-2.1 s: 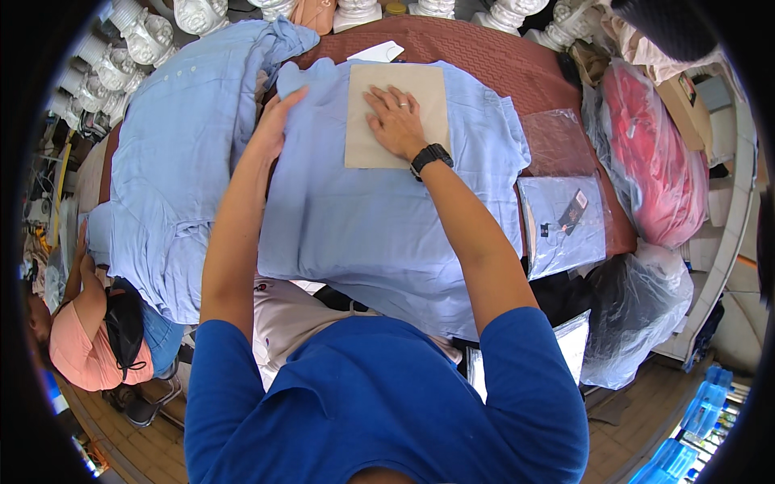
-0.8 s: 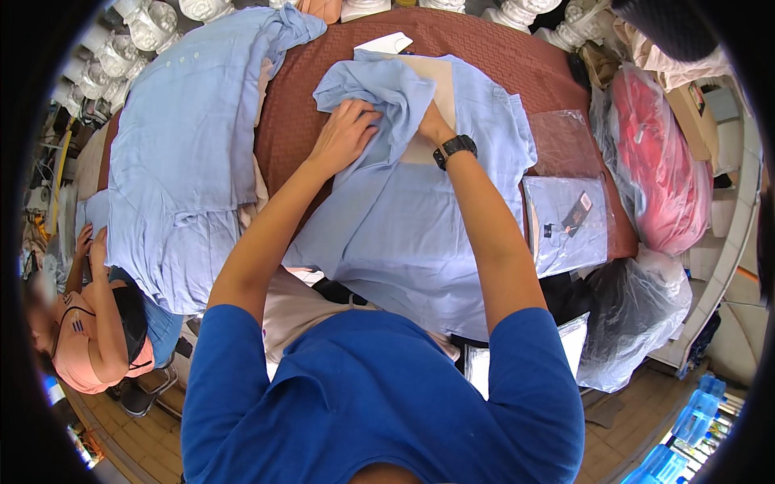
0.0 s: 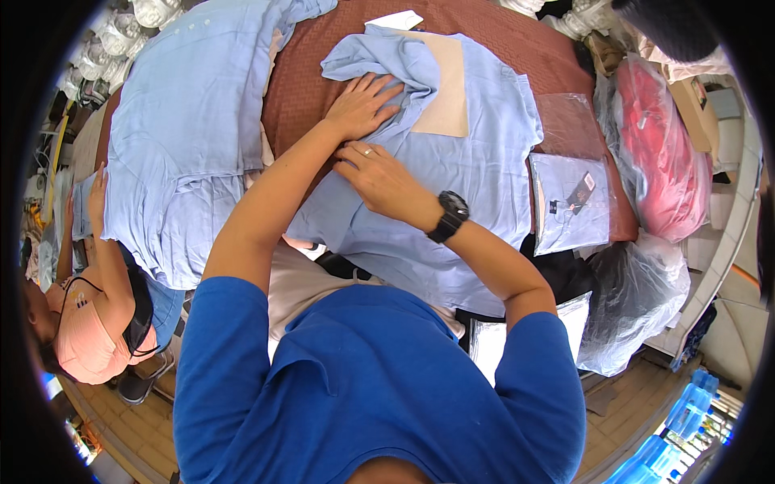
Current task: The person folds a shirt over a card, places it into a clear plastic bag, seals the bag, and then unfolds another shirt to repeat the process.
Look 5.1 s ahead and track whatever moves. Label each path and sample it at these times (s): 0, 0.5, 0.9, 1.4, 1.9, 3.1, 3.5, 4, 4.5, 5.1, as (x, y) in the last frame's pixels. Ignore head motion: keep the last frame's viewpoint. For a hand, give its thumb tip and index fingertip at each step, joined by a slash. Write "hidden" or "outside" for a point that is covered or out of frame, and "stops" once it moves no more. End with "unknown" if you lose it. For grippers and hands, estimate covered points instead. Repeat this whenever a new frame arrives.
light blue shirt: (424, 169) (419, 169) (428, 172) (429, 174) (434, 175) (441, 163) stops
left hand: (395, 109)/(400, 84) (402, 114)/(404, 85) (402, 115)/(402, 85) (402, 114)/(402, 83) (404, 112)/(405, 82) (410, 96)/(411, 79) (416, 81)/(415, 61) (418, 90)/(422, 63) (423, 88)/(426, 61) (405, 79)/(408, 65)
right hand: (357, 180)/(344, 169) (434, 208)/(424, 201) (422, 246)/(416, 243) (426, 283)/(423, 280) (433, 303)/(432, 288) (520, 66)/(518, 66) (494, 61)/(521, 52) (573, 79)/(566, 77) (553, 130)/(551, 128) (417, 220)/(417, 195)

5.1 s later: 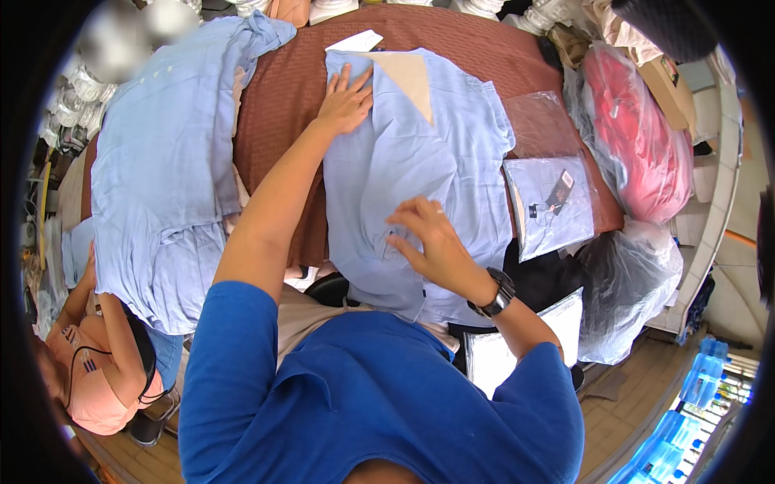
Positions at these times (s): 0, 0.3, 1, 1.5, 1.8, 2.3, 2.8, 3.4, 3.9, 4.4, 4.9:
light blue shirt: (414, 179) (407, 173) (422, 185) (424, 184) (402, 181) (393, 183) (392, 172) (395, 171) (397, 201) (390, 199) (387, 193)
left hand: (372, 101)/(374, 86) (387, 106)/(374, 80) (421, 133)/(418, 99) (423, 132)/(421, 98) (381, 61)/(391, 70) (379, 79)/(362, 65) (416, 55)/(406, 49) (413, 50)/(406, 38) (397, 191)/(411, 185) (366, 180)/(370, 166) (424, 274)/(421, 270)
right hand: (396, 246)/(393, 222) (412, 199)/(414, 179) (493, 87)/(498, 83) (501, 57)/(508, 57) (383, 73)/(388, 64) (416, 202)/(423, 176) (425, 230)/(442, 205) (431, 271)/(440, 255) (435, 287)/(442, 282) (448, 287)/(446, 283) (461, 278)/(459, 272)

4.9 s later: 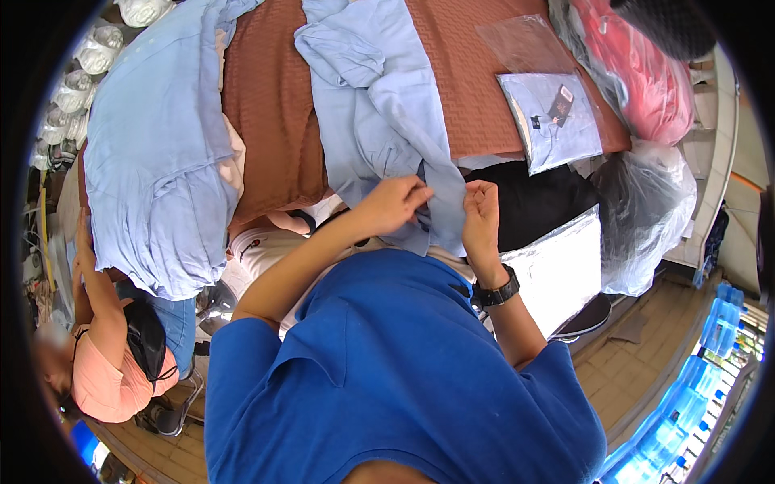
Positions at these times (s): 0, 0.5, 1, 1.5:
left hand: (430, 191)/(427, 191) (398, 231)/(391, 210) (390, 225)/(383, 212) (359, 212)/(365, 204)
right hand: (470, 193)/(468, 188) (441, 228)/(450, 201) (426, 190)/(438, 168) (433, 202)/(431, 190)

